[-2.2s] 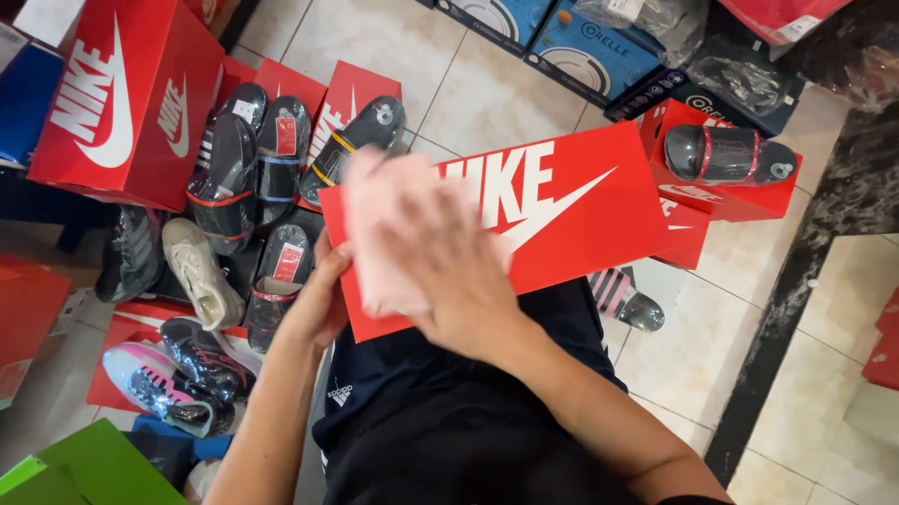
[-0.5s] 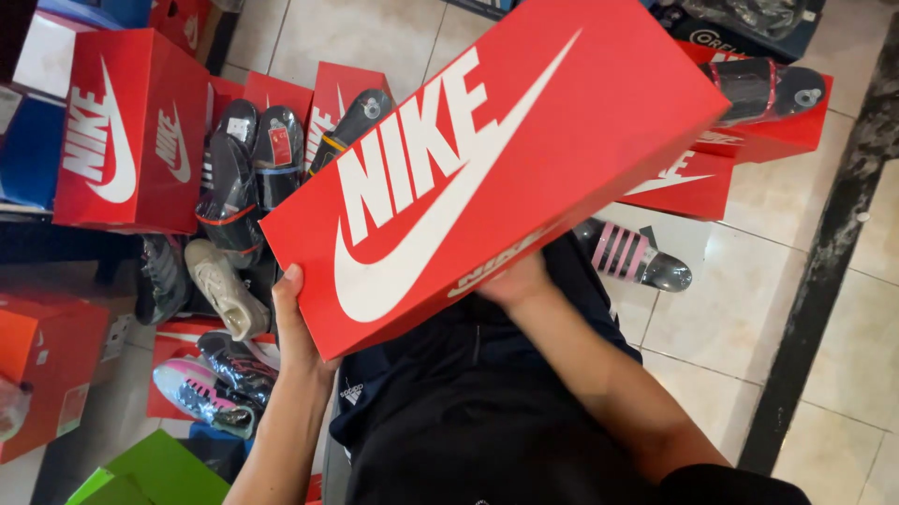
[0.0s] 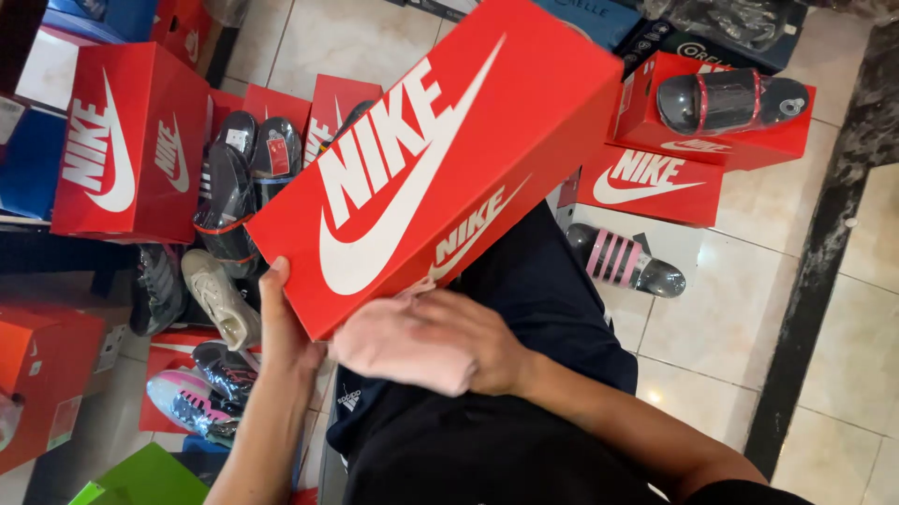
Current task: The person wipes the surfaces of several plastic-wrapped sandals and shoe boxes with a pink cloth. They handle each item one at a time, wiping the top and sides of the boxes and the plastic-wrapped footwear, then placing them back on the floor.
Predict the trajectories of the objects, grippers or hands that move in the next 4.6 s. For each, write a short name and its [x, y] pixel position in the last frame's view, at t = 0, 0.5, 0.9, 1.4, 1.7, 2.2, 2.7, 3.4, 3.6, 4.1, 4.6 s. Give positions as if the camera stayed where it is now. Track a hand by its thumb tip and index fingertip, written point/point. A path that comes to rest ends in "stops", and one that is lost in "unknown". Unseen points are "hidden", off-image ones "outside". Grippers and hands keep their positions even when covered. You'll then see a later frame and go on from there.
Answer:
red Nike shoe box: [435, 175] [473, 210] [454, 224] [471, 215] [466, 225] [482, 223] [476, 228] [464, 198] [391, 196] [208, 361] [195, 380]
pink cloth: [400, 346] [344, 244] [562, 127] [418, 206] [507, 158] [485, 187] [357, 252] [566, 95] [493, 102] [570, 149] [596, 163]
left hand: [276, 261]/[309, 256] [308, 266]/[269, 211] [371, 290]/[313, 215] [350, 317]/[284, 220] [331, 308]/[273, 221] [332, 290]/[255, 248] [319, 297]/[247, 263] [299, 336]/[293, 300] [249, 386]/[262, 347] [190, 495]/[207, 468] [208, 481]/[224, 449]
right hand: [442, 346]/[413, 310] [377, 320]/[342, 253] [527, 205]/[530, 134] [437, 282]/[397, 219] [473, 231]/[474, 158] [491, 258]/[466, 195] [405, 324]/[357, 271] [597, 119]/[574, 82] [536, 98]/[492, 47] [604, 142]/[575, 134] [634, 165]/[605, 150]

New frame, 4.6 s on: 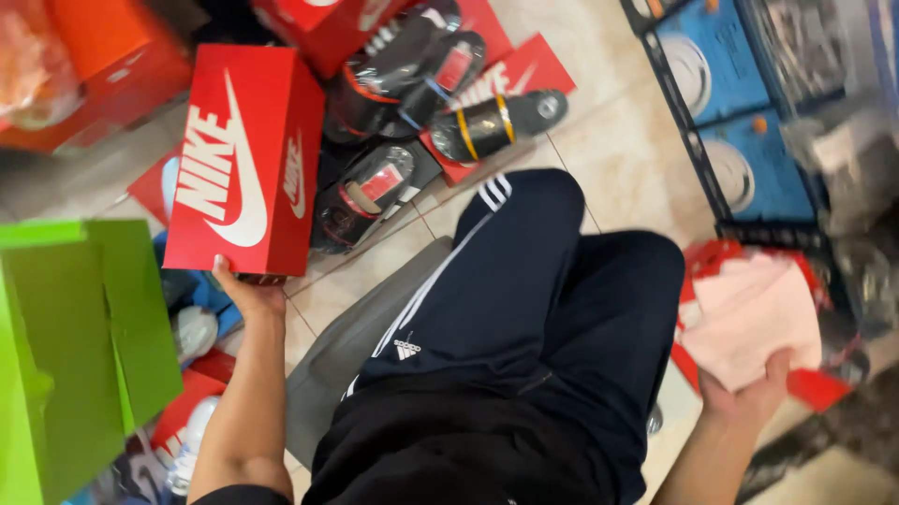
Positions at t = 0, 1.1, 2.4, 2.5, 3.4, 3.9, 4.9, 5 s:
red Nike shoe box: [246, 161] [252, 117] stops
pink cloth: [751, 317] [699, 501] [769, 382] [824, 360] [636, 286] [628, 265] [806, 359] [821, 359]
plastic-wrapped black slide sandal with pink stripes: [645, 407] [645, 407] [828, 393] [874, 394] [596, 308] [619, 312] [645, 312] [638, 282]
left hand: [215, 261]/[236, 243] [742, 346]/[737, 308] [801, 342]/[810, 331] [815, 323]/[829, 311] [514, 215]/[528, 217] [523, 228]/[554, 224] [547, 317]/[571, 276] [541, 305]/[545, 279]
right hand: [788, 349]/[768, 314] [700, 491]/[711, 501] [727, 377]/[758, 375] [779, 358]/[820, 358] [567, 302]/[611, 258] [600, 311]/[631, 267] [893, 419]/[830, 315] [871, 431]/[871, 345]

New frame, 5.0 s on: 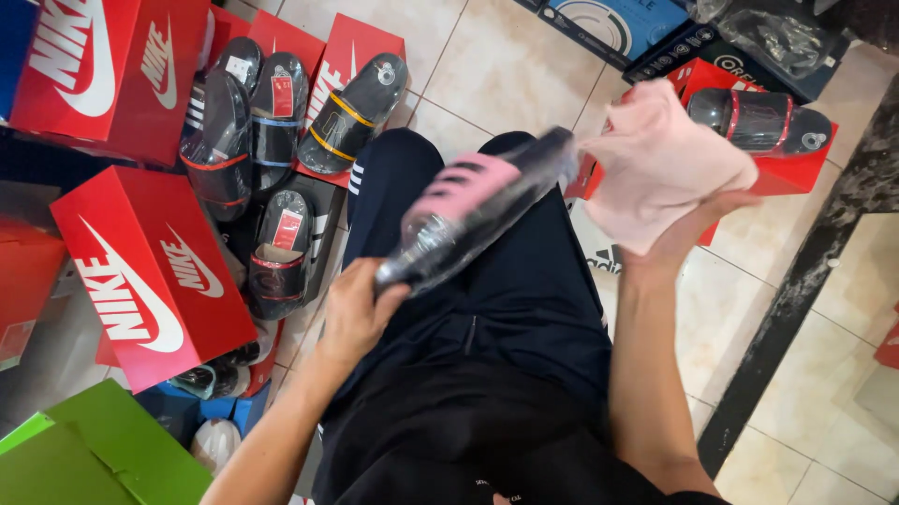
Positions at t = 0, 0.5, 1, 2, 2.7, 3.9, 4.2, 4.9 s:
pink cloth: [660, 166] [480, 181] [638, 149] [413, 223] [419, 216] [394, 266] [398, 322] [697, 213]
plastic-wrapped black slide sandal with pink stripes: [478, 210] [451, 221] [448, 218] [434, 242] [428, 251] [448, 245] [412, 222] [282, 158]
left hand: [412, 287]/[402, 263] [373, 254]/[390, 267] [373, 263]/[376, 262] [318, 247]/[322, 226] [328, 252]/[335, 233] [338, 259]/[354, 248] [293, 263]/[317, 260] [246, 227]/[271, 212]
right hand: [725, 201]/[696, 123] [495, 223]/[463, 196] [638, 176]/[651, 161] [414, 292]/[396, 234] [428, 257]/[402, 227] [407, 304]/[353, 301] [459, 330]/[405, 312] [749, 232]/[720, 181]

